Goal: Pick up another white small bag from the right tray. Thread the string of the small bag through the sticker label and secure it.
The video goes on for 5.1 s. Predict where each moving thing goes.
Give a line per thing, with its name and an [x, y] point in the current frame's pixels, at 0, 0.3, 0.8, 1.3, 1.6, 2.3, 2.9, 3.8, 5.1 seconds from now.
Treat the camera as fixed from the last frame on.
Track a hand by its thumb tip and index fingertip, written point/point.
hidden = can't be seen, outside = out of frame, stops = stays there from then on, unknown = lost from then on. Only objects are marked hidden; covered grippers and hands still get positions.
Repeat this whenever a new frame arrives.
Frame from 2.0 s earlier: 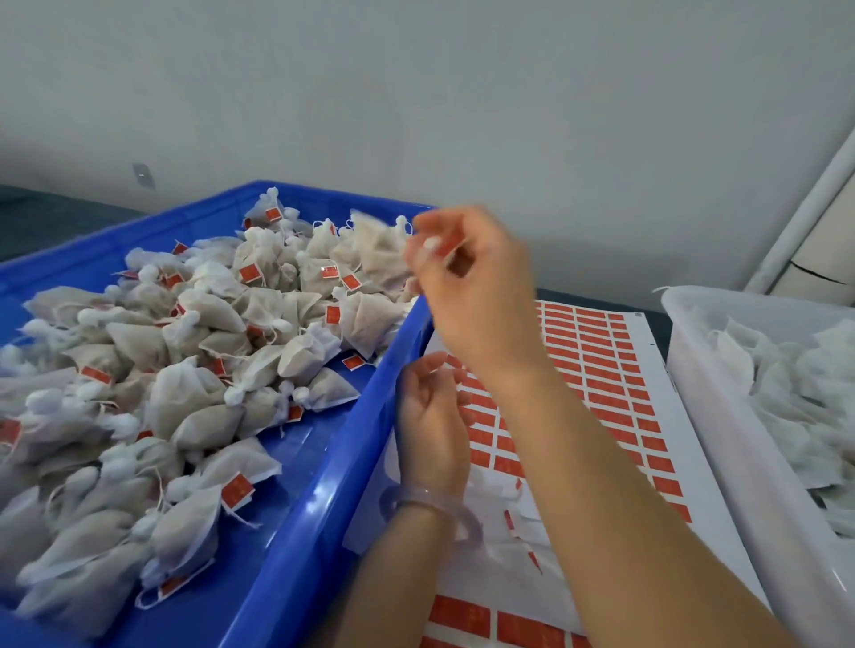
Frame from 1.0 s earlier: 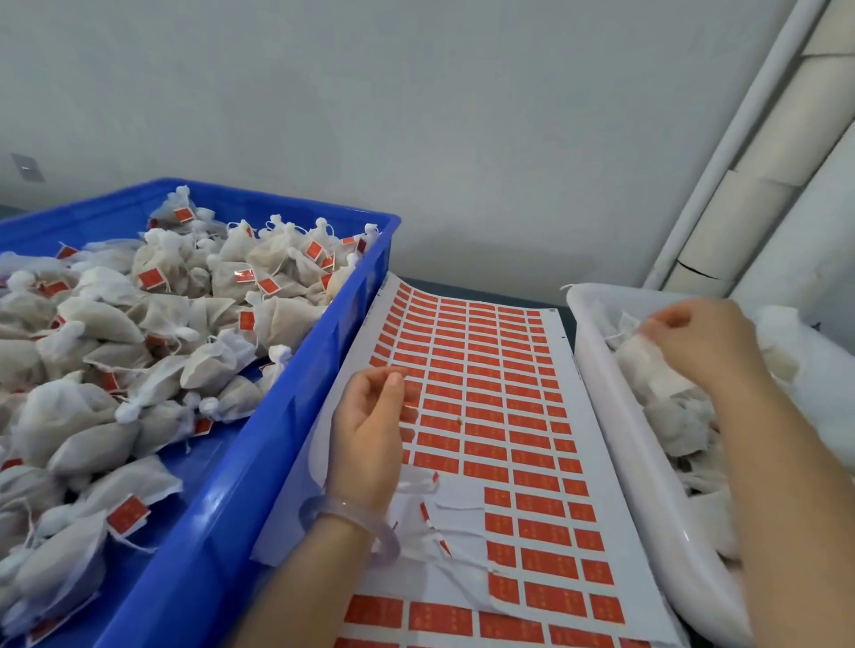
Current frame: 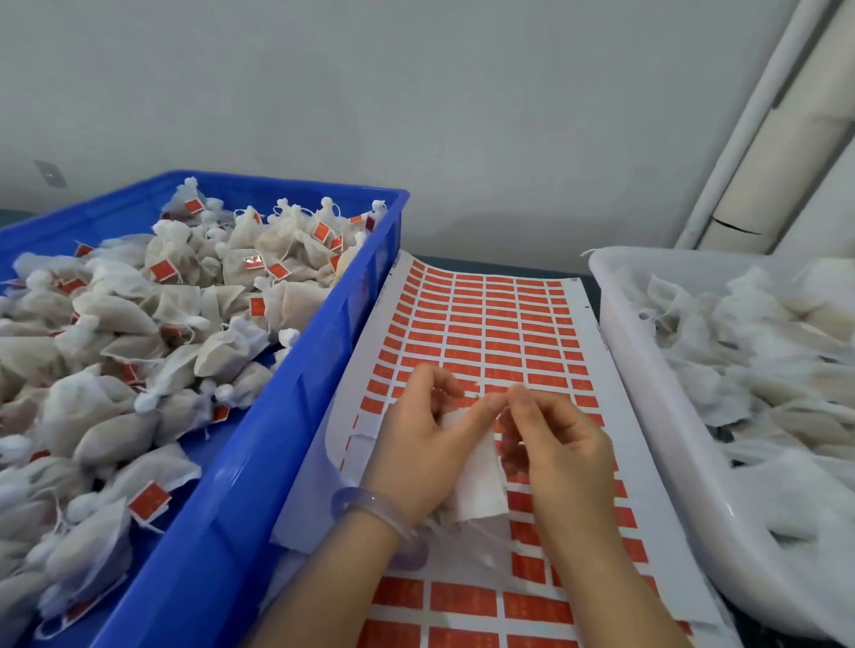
small white drawstring bag: [474, 474] [470, 481] [467, 476] [475, 481] [459, 484] [446, 497] hidden hidden [508, 465]
left hand: [501, 395]/[477, 380] [507, 405]/[501, 412] [500, 409]/[508, 421] [495, 415]/[512, 434] [489, 414]/[506, 439] [481, 421]/[492, 458] [476, 376]/[492, 384] [510, 418]/[523, 441] [506, 434]/[502, 423]
right hand: [525, 395]/[499, 386] [519, 390]/[498, 399] [519, 396]/[498, 397] [527, 393]/[507, 389] [579, 374]/[553, 380] [567, 374]/[555, 376] [509, 404]/[470, 412] [530, 392]/[506, 387] [507, 401]/[490, 411]

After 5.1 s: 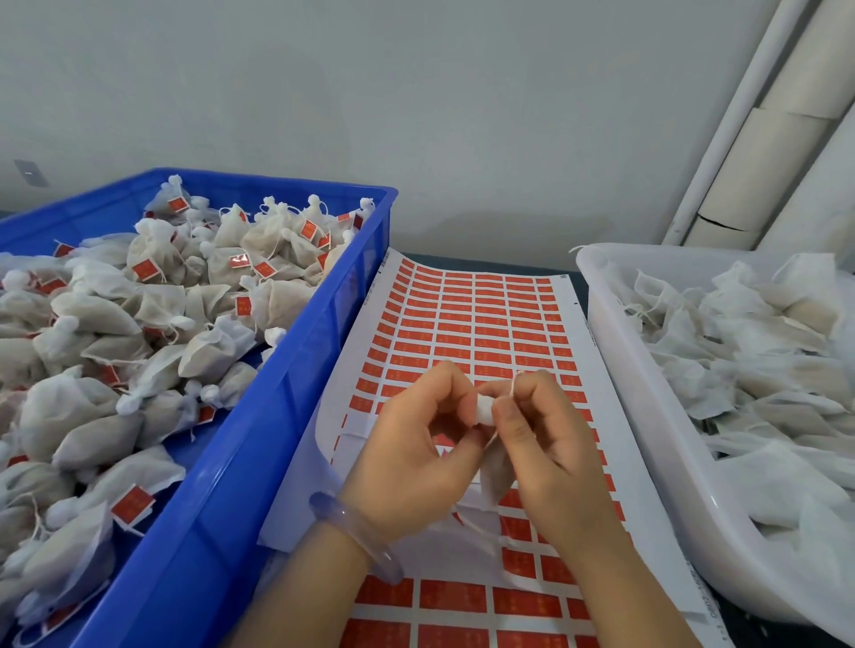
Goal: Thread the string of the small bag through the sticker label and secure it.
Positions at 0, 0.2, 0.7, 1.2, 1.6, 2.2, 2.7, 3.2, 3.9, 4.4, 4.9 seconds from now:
small white drawstring bag: [494, 461] [489, 461] [486, 457] [477, 432] [482, 451] [492, 465] [482, 471] [470, 491] [461, 477] [469, 466] [461, 461]
left hand: [493, 430]/[489, 420] [478, 420]/[483, 423] [487, 413]/[494, 407] [470, 391]/[486, 385] [479, 391]/[496, 412] [493, 412]/[503, 429] [479, 404]/[496, 417] [484, 420]/[488, 431] [477, 410]/[464, 427] [467, 389]/[481, 408] [465, 385]/[482, 407]
right hand: [493, 398]/[477, 407] [485, 406]/[485, 424] [484, 401]/[490, 415] [486, 402]/[482, 406] [492, 391]/[488, 407] [522, 393]/[479, 394] [473, 409]/[457, 398] [492, 414]/[468, 404] [521, 378]/[488, 410] [473, 417]/[445, 391] [462, 401]/[460, 409]

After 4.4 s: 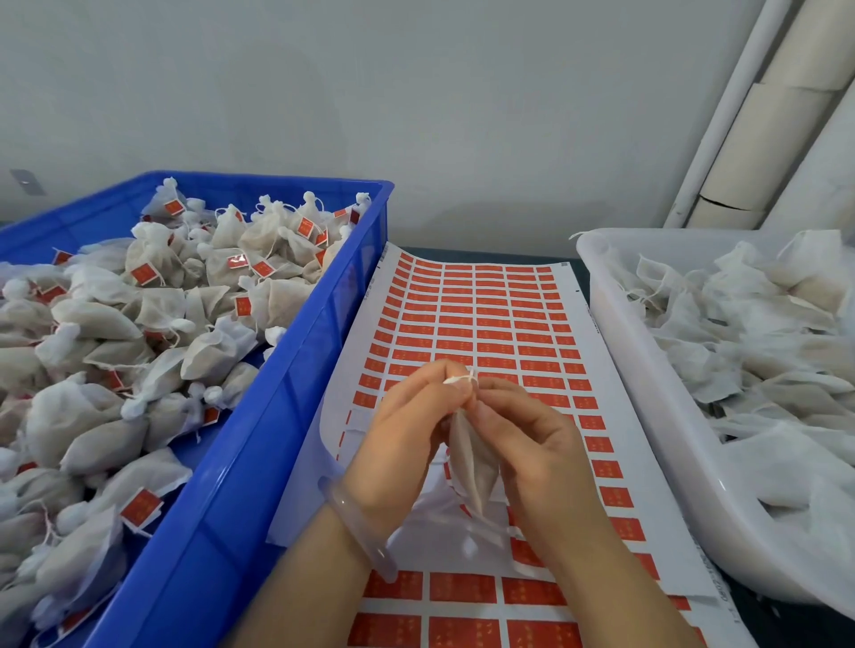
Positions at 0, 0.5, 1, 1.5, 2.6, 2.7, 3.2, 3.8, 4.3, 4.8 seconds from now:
small white drawstring bag: [473, 457] [466, 453] [466, 453] [479, 449] [478, 452] [482, 452] [485, 431] [478, 447] [498, 478] [490, 443]
left hand: [469, 381]/[484, 399] [467, 377]/[484, 398] [469, 376]/[462, 372] [482, 390]/[498, 385] [470, 384]/[493, 405] [470, 379]/[495, 396] [502, 406]/[489, 384] [481, 433]/[481, 415] [504, 452]/[503, 431] [493, 390]/[492, 415]
right hand: [475, 408]/[447, 383] [464, 393]/[463, 401] [472, 400]/[469, 402] [486, 390]/[484, 399] [484, 402]/[485, 404] [482, 399]/[484, 399] [503, 394]/[493, 388] [482, 398]/[485, 412] [484, 397]/[485, 410] [495, 396]/[483, 399]

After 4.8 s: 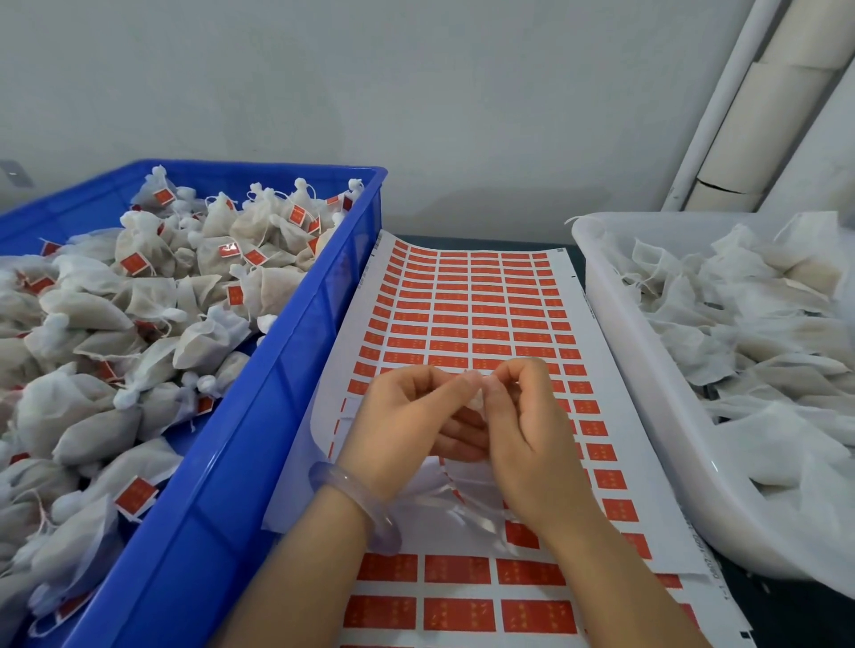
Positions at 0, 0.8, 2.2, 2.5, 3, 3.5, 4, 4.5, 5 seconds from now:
small white drawstring bag: [484, 428] [484, 443] [493, 454] [493, 456] [486, 456] [486, 462] [480, 463] [480, 460] [469, 467]
left hand: [486, 375]/[485, 400] [482, 389]/[479, 363] [475, 393]/[480, 370] [482, 397]/[479, 374] [493, 409]/[486, 360] [498, 414]/[466, 352] [464, 402]/[440, 347] [473, 400]/[474, 396] [467, 410]/[476, 420]
right hand: [488, 380]/[477, 384] [487, 372]/[485, 384] [496, 366]/[485, 382] [492, 367]/[479, 382] [488, 369]/[479, 381] [480, 377]/[475, 388] [465, 386]/[465, 397] [479, 388]/[472, 393] [496, 378]/[491, 390]

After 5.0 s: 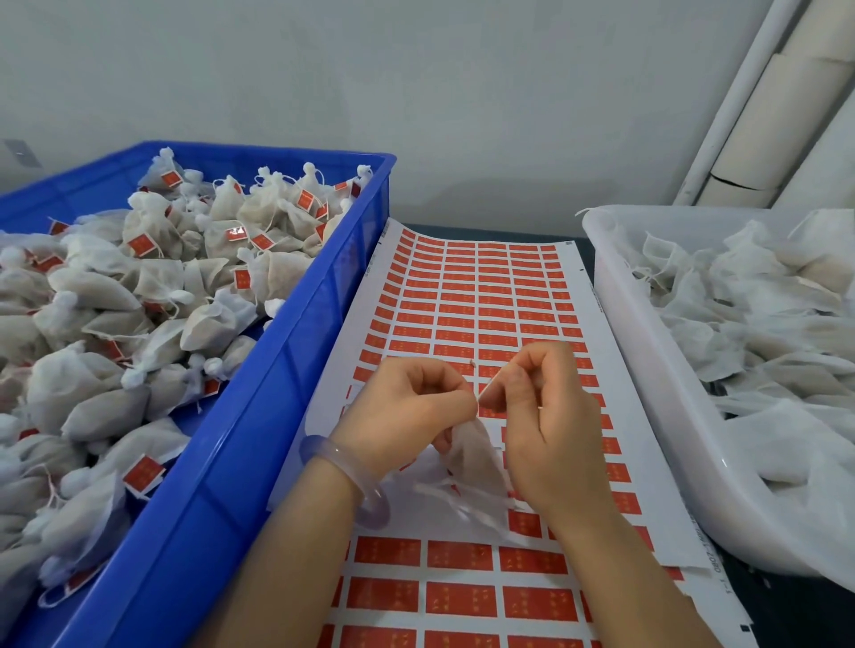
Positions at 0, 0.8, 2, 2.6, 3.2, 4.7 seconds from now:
small white drawstring bag: [474, 454] [479, 450] [391, 394] [403, 405] [456, 423] hidden
left hand: [474, 399]/[482, 408] [483, 388]/[492, 410] [368, 323]/[369, 335] [376, 320]/[390, 334] [533, 424]/[528, 432] [496, 442]/[501, 378]
right hand: [504, 366]/[499, 378] [521, 350]/[517, 358] [523, 402]/[515, 384] [427, 529]/[437, 427] [516, 368]/[512, 368] [539, 344]/[533, 352]

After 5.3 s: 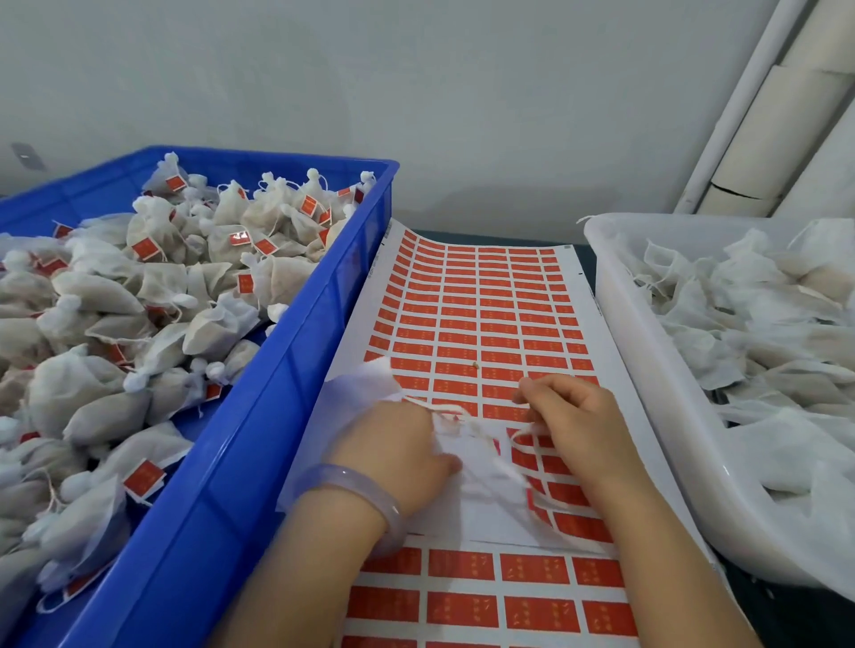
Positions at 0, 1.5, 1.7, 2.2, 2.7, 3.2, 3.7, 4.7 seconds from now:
small white drawstring bag: hidden [375, 401] [382, 403] [399, 406] [398, 463] stops
left hand: [459, 440]/[443, 414] [403, 388]/[397, 382] [401, 378]/[401, 368] [413, 399]/[410, 409] [422, 398]/[419, 397] [422, 416]/[416, 412] [427, 386]/[424, 384] [423, 377]/[413, 374]
right hand: [520, 375]/[508, 397] [425, 371]/[429, 386] [428, 368]/[430, 381] [439, 361]/[436, 375] [451, 383]/[430, 385] [421, 391]/[416, 378] [424, 386]/[418, 377] [440, 366]/[439, 372]

